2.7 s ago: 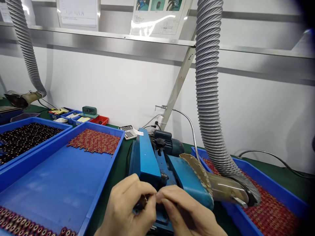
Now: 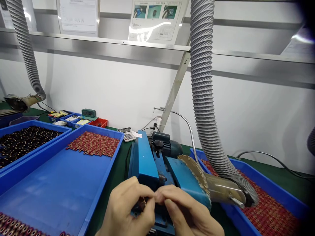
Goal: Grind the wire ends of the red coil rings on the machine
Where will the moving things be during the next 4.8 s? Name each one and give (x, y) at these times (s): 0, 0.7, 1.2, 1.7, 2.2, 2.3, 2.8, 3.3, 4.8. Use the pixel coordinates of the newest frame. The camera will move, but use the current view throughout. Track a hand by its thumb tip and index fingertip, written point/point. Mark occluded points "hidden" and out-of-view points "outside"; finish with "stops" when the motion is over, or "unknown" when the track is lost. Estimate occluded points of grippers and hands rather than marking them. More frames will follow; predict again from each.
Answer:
copper-wound black coil ring: (142, 203) (143, 205) (143, 204) (141, 200) (149, 209) (148, 210) (142, 197) (144, 197) (146, 203)
left hand: (145, 192)/(154, 204) (145, 191)/(154, 203) (148, 196)/(155, 208) (145, 193)/(154, 204) (148, 194)/(157, 204) (146, 192)/(156, 203) (152, 195)/(151, 204) (152, 195)/(154, 206) (154, 201)/(158, 214)
right hand: (162, 194)/(160, 197) (167, 190)/(162, 206) (158, 197)/(155, 205) (159, 197)/(156, 198) (162, 186)/(160, 207) (167, 184)/(165, 213) (155, 198)/(154, 198) (158, 195)/(154, 202) (165, 195)/(163, 207)

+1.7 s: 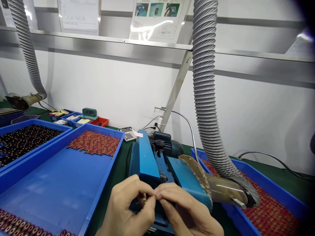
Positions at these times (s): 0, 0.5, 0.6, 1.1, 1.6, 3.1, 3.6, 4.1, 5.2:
copper-wound black coil ring: (142, 200) (150, 209) (149, 209) (144, 197) (145, 197) (147, 203) (146, 197) (146, 192) (151, 189)
left hand: (146, 192)/(155, 204) (149, 193)/(158, 204) (147, 192)/(157, 202) (154, 195)/(153, 204) (153, 194)/(155, 205) (155, 201)/(160, 214) (155, 183)/(154, 191) (133, 170)/(137, 180) (149, 187)/(149, 188)
right hand: (161, 197)/(158, 198) (164, 186)/(162, 207) (169, 184)/(167, 213) (157, 198)/(156, 198) (159, 195)/(155, 202) (166, 195)/(164, 207) (154, 192)/(155, 189) (149, 187)/(148, 185) (154, 184)/(149, 179)

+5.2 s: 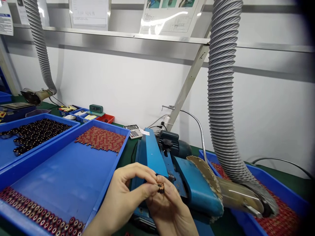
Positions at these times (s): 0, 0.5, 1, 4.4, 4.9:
copper-wound black coil ring: (160, 187) (158, 190) (153, 190) hidden hidden
left hand: (158, 186)/(159, 187) (155, 185)/(155, 184) (142, 178)/(145, 176) outside outside
right hand: (164, 183)/(158, 177) (160, 186)/(160, 186) (153, 187)/(156, 180) unknown

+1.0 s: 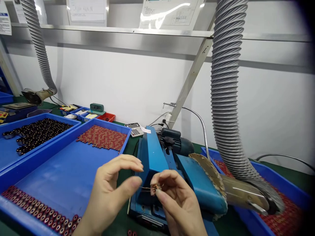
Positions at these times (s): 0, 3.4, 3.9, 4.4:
left hand: (144, 177)/(147, 175) outside outside outside

